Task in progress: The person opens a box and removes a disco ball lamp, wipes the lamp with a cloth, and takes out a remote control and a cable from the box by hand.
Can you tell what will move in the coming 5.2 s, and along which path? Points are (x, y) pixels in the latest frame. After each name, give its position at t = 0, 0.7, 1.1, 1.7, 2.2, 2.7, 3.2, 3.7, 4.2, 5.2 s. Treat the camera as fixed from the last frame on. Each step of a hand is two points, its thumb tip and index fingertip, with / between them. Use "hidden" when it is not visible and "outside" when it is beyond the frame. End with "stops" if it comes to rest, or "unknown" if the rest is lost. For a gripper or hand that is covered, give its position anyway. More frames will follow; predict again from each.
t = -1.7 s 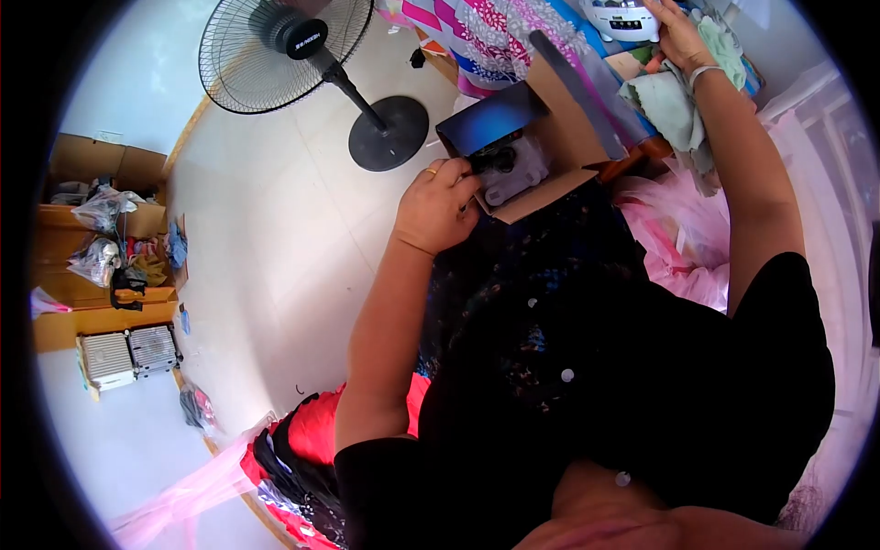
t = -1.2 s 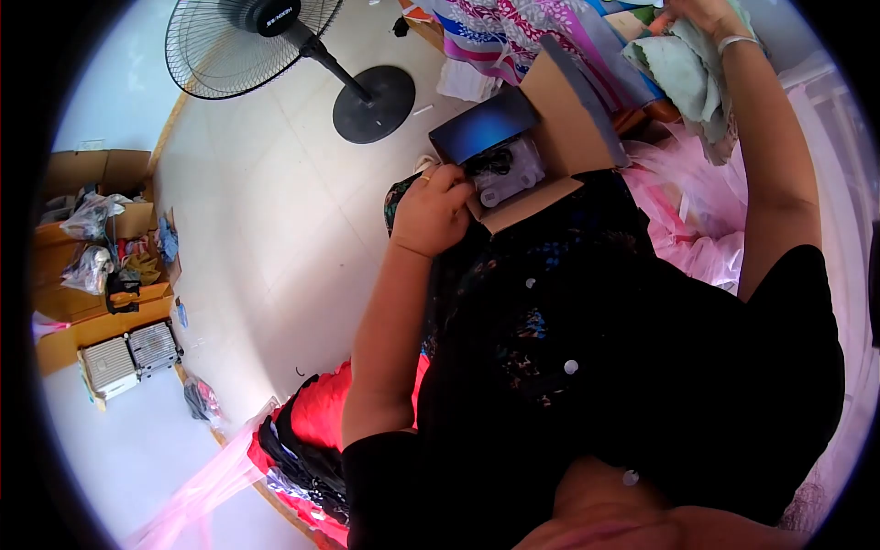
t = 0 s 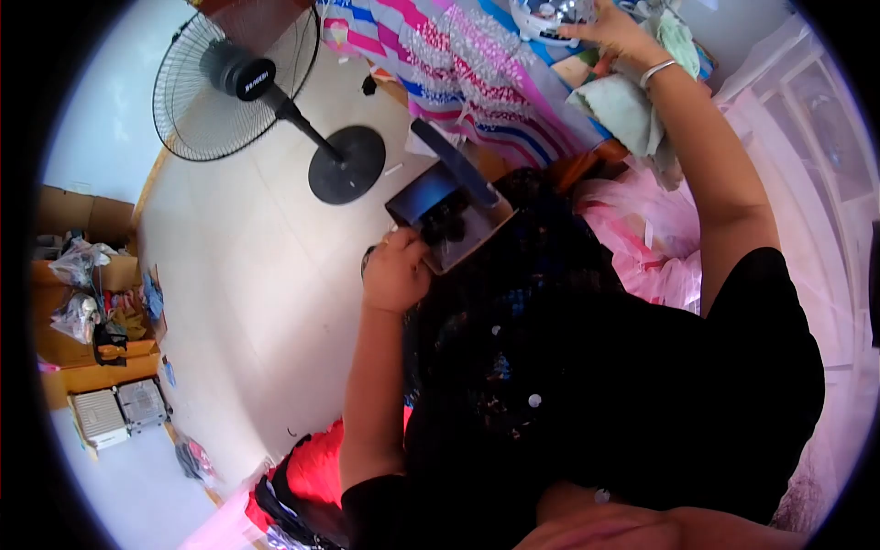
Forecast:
cardboard box with blue printed flap: (451, 210) (444, 225) (452, 244) (461, 243) (458, 253) stops
black cable in clear plastic bag: (454, 231) (454, 231) (454, 231) (454, 231) (454, 231) (454, 231) (454, 231) (444, 299) (445, 300) (447, 292)
left hand: (419, 259)/(426, 255) (413, 258)/(421, 241) (394, 218)/(389, 191) (419, 220)/(418, 209) (437, 215)/(421, 230) (421, 206)/(415, 231) (416, 203)/(414, 226) (409, 206)/(417, 227) (411, 209)/(415, 228) (419, 211)/(410, 232)
right hand: (560, 28)/outside (483, 194)/(449, 146) (508, 206)/(474, 158) (564, 190)/(552, 137) (551, 182)/(528, 151) (496, 222)/(471, 207) (439, 271)/(433, 266) (472, 286)/(463, 283) (461, 293)/(470, 284) (442, 262)/(433, 253)

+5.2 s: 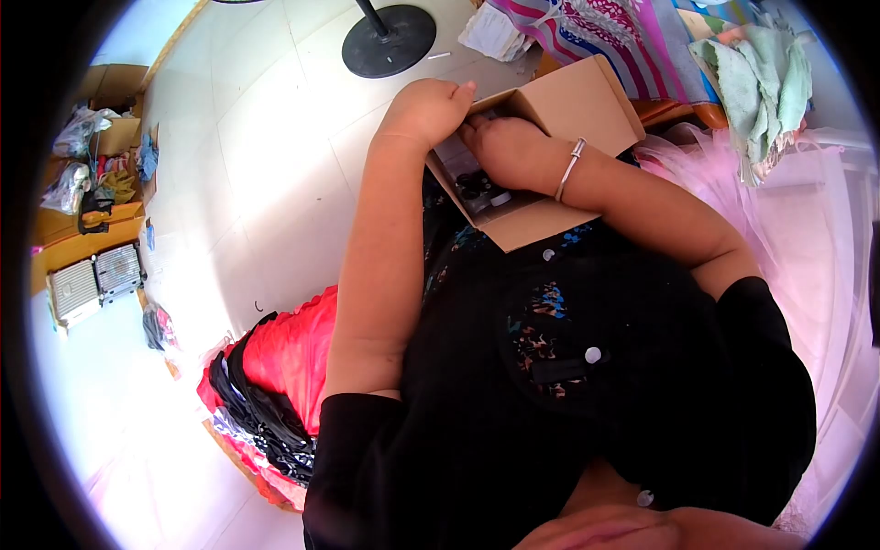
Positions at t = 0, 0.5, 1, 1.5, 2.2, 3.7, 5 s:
left hand: (476, 86)/(454, 109) (478, 86)/(456, 108) (477, 84)/(458, 118) (491, 95)/(452, 119) stops
right hand: (480, 153)/(472, 141) (482, 153)/(473, 142) (479, 154)/(464, 144) (490, 158)/(488, 159) (515, 181)/(515, 181) (500, 163)/(477, 150) (502, 180)/(493, 177)

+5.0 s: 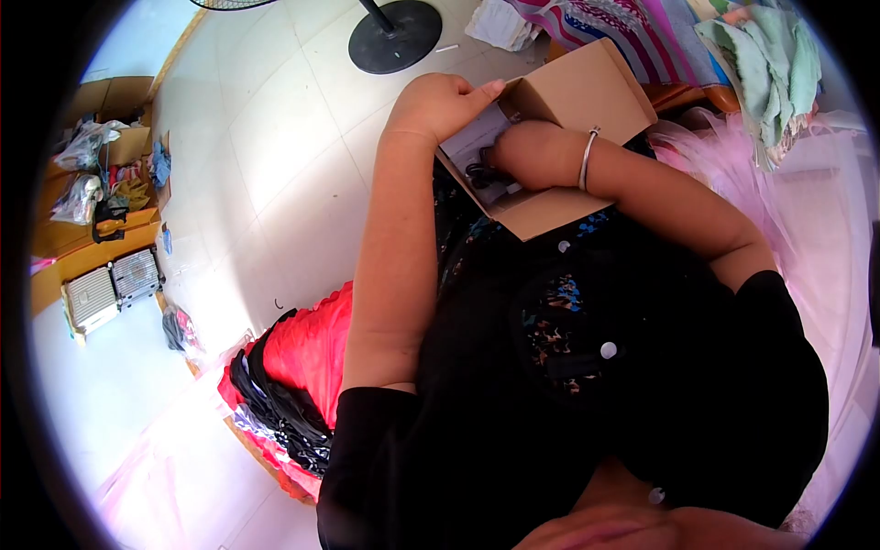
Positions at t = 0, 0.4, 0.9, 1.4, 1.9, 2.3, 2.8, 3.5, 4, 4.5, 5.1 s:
small black remote control: hidden hidden (499, 164) (493, 92) (498, 81) (496, 82) (496, 84) stops
left hand: (502, 86)/(466, 106) (504, 86)/(467, 105) (500, 85)/(464, 107) (473, 88)/(467, 94) (461, 77)/(461, 66) (458, 82)/(463, 68) (460, 83)/(463, 69) stops
right hand: (515, 170)/(506, 167) (513, 164)/(498, 153) (490, 163)/(487, 162) (511, 66)/(468, 77) (517, 58)/(473, 67) (513, 60)/(471, 68) (512, 61)/(471, 66) (507, 72)/(473, 66) stops

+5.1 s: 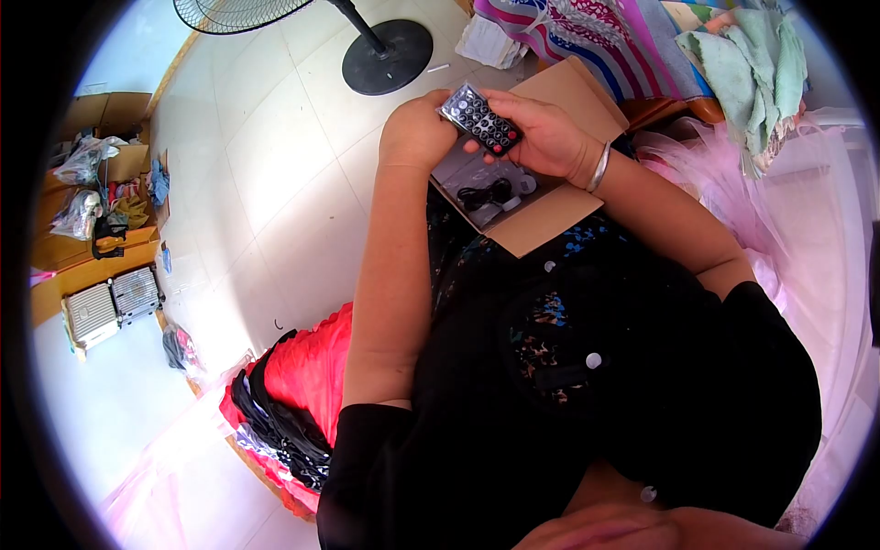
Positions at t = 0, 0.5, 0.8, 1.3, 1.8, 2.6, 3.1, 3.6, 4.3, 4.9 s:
small black remote control: (481, 120) (481, 122) (483, 131) (477, 186) (470, 171) (472, 168) (472, 168) (472, 168) hidden hidden
black cable in clear plastic bag: (491, 192) (491, 192) (491, 192) (491, 192) (491, 192) (486, 202) (486, 202) (490, 198) (496, 156) (511, 159)
left hand: (451, 116)/(451, 98) (451, 118)/(454, 101) (456, 112)/(451, 101) (462, 102)/(457, 105) (476, 105)/(465, 107) (470, 103)/(461, 113) (468, 103)/(460, 114) (468, 103)/(460, 113) (481, 107)/(464, 114) (488, 106)/(467, 116)
right hand: (493, 100)/(461, 97) (492, 101)/(459, 102) (488, 109)/(463, 119) (484, 181)/(468, 179) (492, 173)/(465, 152) (498, 204)/(487, 195) (505, 210)/(497, 202) (503, 205)/(488, 194) (507, 137)/(493, 138) (513, 117)/(507, 131)

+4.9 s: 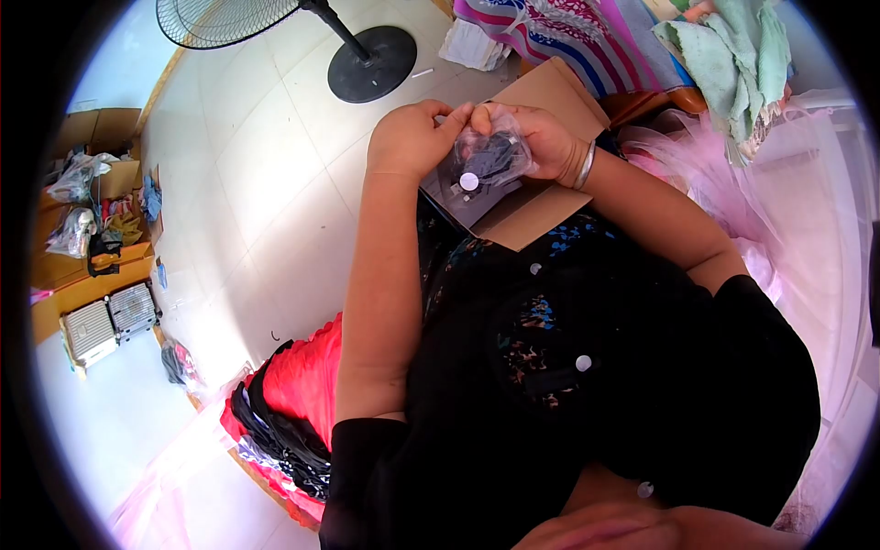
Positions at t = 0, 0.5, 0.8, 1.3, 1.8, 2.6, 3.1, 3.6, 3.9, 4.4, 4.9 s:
black cable in clear plastic bag: (488, 159) (488, 161) (489, 162) (493, 158) (492, 158) (496, 157) (494, 160) (492, 162) (491, 183) (487, 206) hidden
right hand: (492, 117)/(487, 132) (489, 116)/(483, 131) (489, 119)/(482, 130) (498, 105)/(485, 124) (495, 106)/(488, 127) (497, 104)/(485, 121) (497, 111)/(483, 126) (484, 122)/(479, 139) (480, 164)/(472, 171) (472, 201)/(469, 204) (485, 215)/(474, 208)

